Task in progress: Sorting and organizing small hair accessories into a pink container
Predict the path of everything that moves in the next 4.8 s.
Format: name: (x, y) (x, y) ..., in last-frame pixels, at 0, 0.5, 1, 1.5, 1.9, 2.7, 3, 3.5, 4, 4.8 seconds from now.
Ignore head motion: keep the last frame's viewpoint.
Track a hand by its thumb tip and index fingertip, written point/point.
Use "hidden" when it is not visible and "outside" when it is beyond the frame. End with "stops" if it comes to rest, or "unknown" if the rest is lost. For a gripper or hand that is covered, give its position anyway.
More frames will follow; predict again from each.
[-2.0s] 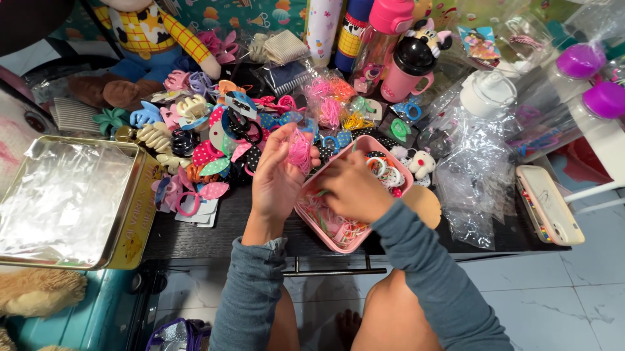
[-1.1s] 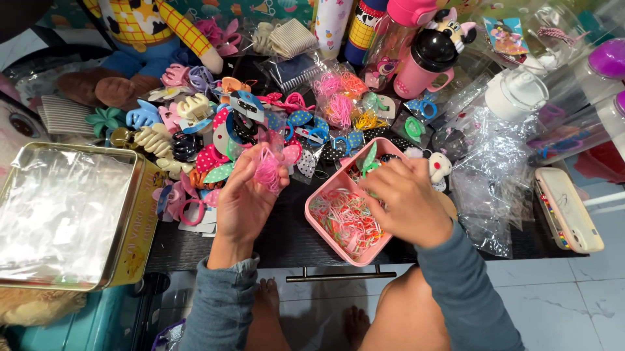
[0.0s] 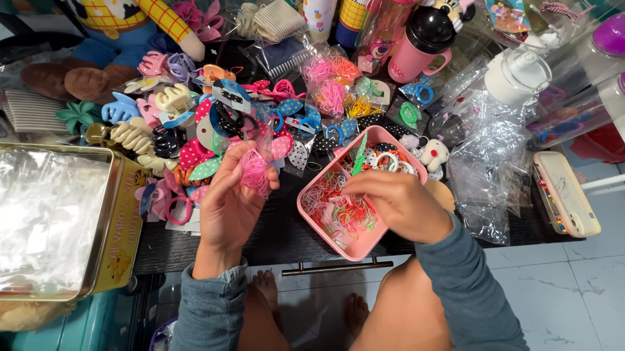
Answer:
small clear bag of pink rubber bands: (255, 169) (272, 162) (278, 163) (311, 162) (314, 160) (284, 156) stops
clump of multicolored rubber bands: (337, 205) (337, 205) (337, 205) (337, 205) (337, 205) (328, 215) (349, 189) (357, 189) (343, 217) (329, 201)
left hand: (238, 170)/(252, 147) (256, 165)/(265, 144) (267, 160)/(274, 139) (317, 169)/(302, 141) (318, 169)/(303, 141) (283, 157)/(273, 136) stops
right hand: (379, 190)/(344, 196) (362, 221)/(369, 224) (354, 225)/(358, 222) (376, 149)/(373, 142) (362, 146)/(347, 136) (337, 223)/(324, 207) (361, 185)/(349, 177) (369, 186)/(346, 179) (375, 197)/(348, 204) (338, 205)/(325, 198)

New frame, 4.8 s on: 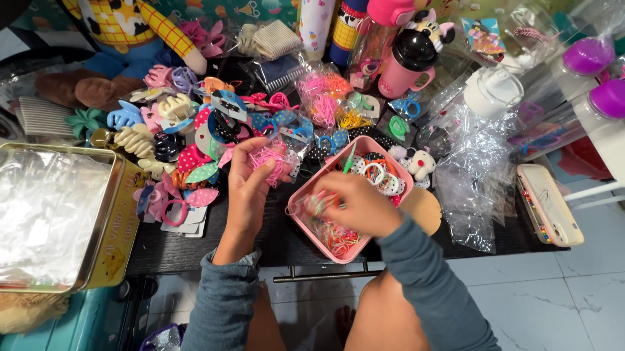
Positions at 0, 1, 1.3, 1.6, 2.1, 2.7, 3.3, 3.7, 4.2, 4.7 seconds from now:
small clear bag of pink rubber bands: (274, 158) (277, 159) (273, 161) (263, 159) (242, 166) (263, 162) (284, 158) stops
bunch of white and orange polka-dot hair ties: (379, 175) (379, 175) (379, 175) (379, 175) (379, 175) (372, 187) (383, 172) (389, 164) (347, 209) (335, 234)
red polka-dot bow hair tie: hidden hidden hidden hidden hidden hidden (394, 199) (394, 199) (392, 192) (391, 185)
clump of multicolored rubber bands: (318, 203) (334, 221) (334, 221) (334, 221) (334, 221) (334, 221) (334, 221) (334, 221) (334, 221) hidden
left hand: (271, 160)/(264, 142) (271, 157)/(268, 140) (266, 159)/(263, 142) (255, 159)/(252, 141) (237, 166)/(233, 147) (254, 161)/(250, 143) (280, 156)/(275, 139) stops
right hand: (327, 207)/(314, 200) (349, 183)/(336, 172) (334, 184)/(326, 184) (287, 239)/(284, 240) (272, 230)/(274, 229) (374, 200)/(365, 168) (390, 169)/(379, 154) (396, 159)/(392, 145) (349, 210)/(346, 181) (385, 185)/(383, 177)

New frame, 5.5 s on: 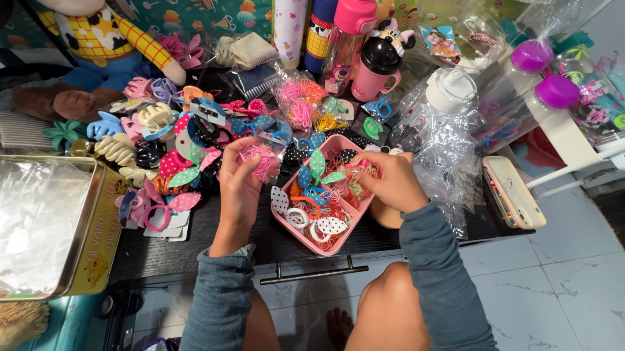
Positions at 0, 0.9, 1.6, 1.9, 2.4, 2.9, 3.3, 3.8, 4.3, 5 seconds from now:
small clear bag of pink rubber bands: (260, 159) (263, 159) (251, 154) (239, 153) (241, 153) (241, 154) (243, 154) (243, 154) (244, 154) (252, 157)
pink divided container: (328, 195) (328, 195) (312, 197) (303, 200) stops
tangle of red, green and white rubber bands: (359, 175) (346, 172) (346, 172) (346, 172) (319, 178) (334, 160) (344, 161) (320, 194) stops
left hand: (256, 156)/(252, 141) (260, 156)/(255, 141) (245, 150)/(240, 136) (230, 150)/(226, 135) (233, 150)/(228, 135) (232, 151)/(228, 136) (234, 150)/(230, 135) (233, 150)/(229, 135) (234, 150)/(230, 136) (249, 153)/(242, 138)
right hand: (359, 177)/(351, 160) (352, 160)/(332, 150) (351, 214)/(349, 211) (343, 205)/(334, 201) (312, 186)/(319, 174) (338, 163)/(328, 151) (343, 158)/(337, 149) (345, 155)/(317, 155) (342, 159)/(332, 156) (317, 181)/(313, 172)

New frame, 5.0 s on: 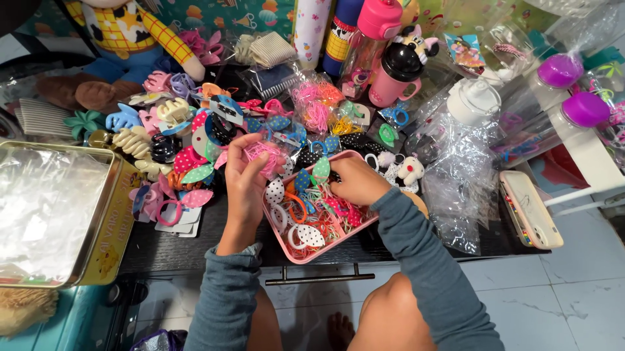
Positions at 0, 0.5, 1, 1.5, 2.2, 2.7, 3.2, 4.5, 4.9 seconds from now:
small clear bag of pink rubber bands: (267, 157) (262, 156) (263, 155) (263, 156) (263, 155) (260, 155) (275, 164) (363, 211) (359, 212)
red polka-dot bow hair tie: (344, 210) (344, 210) (344, 210) (340, 202) (361, 159) (343, 175) hidden hidden hidden
black polka-dot bow hair tie: (335, 176) (368, 186) (368, 189) (370, 177) (373, 161) (355, 176) (366, 173) stops
tangle of red, green and white rubber bands: (330, 200) (350, 176) (340, 194) (340, 194) (340, 194) (340, 194) hidden hidden hidden
left hand: (265, 154)/(258, 137) (262, 153)/(256, 136) (262, 152)/(256, 136) (262, 152)/(256, 136) (263, 152)/(257, 136) (258, 151)/(253, 135) (274, 160)/(261, 136) (327, 162)/(330, 159) (320, 165)/(313, 138)
right hand: (330, 184)/(325, 175) (356, 170)/(346, 162) (361, 198)/(353, 178) (341, 211)/(353, 192) (352, 168)/(361, 156) (369, 168)/(349, 156) (325, 174)/(323, 158) (369, 163)/(394, 112) (363, 170)/(358, 144)

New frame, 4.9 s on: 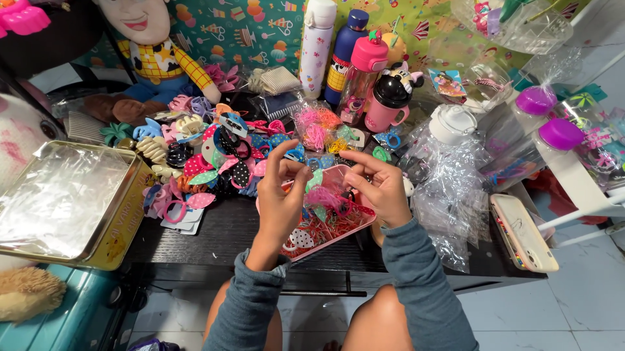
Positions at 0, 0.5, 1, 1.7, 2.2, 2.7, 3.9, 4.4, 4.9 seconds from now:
small clear bag of pink rubber bands: (324, 194) (326, 194) (324, 199) (321, 208) (325, 198) (348, 120) (324, 116) stops
small empty clear plastic bag: hidden hidden hidden hidden hidden hidden (445, 197) (431, 182) (343, 189)
left hand: (305, 168)/(299, 143) (308, 171)/(314, 169) (316, 175)/(325, 173) (309, 172)/(307, 177) (303, 168)/(303, 161) (282, 164)/(272, 151) (283, 166)/(275, 151) (309, 177)/(305, 158) (327, 187)/(338, 168)
right hand: (345, 177)/(342, 154) (352, 180)/(349, 183) (329, 181)/(332, 193) (330, 187)/(337, 207) (333, 191)/(333, 198) (371, 143)/(378, 133) (439, 194)/(442, 195) (447, 167)/(450, 171) (356, 173)/(359, 171)

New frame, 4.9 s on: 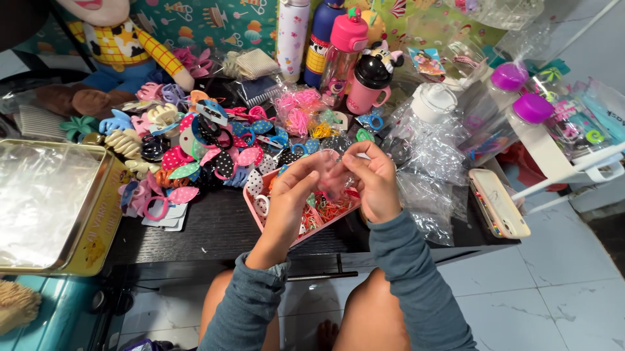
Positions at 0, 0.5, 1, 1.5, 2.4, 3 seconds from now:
small empty clear plastic bag: (332, 174) (325, 172) (318, 172) (321, 179) (326, 178) (325, 189)
left hand: (316, 172)/(326, 153) (310, 170)/(321, 169) (293, 160)/(294, 162) (311, 170)/(322, 160) (320, 179)/(315, 180) (326, 179)/(319, 177)
right hand: (344, 157)/(347, 154) (338, 155)/(341, 155) (351, 148)/(354, 145) (312, 172)/(316, 153) (347, 154)/(340, 146) (322, 180)/(325, 178)

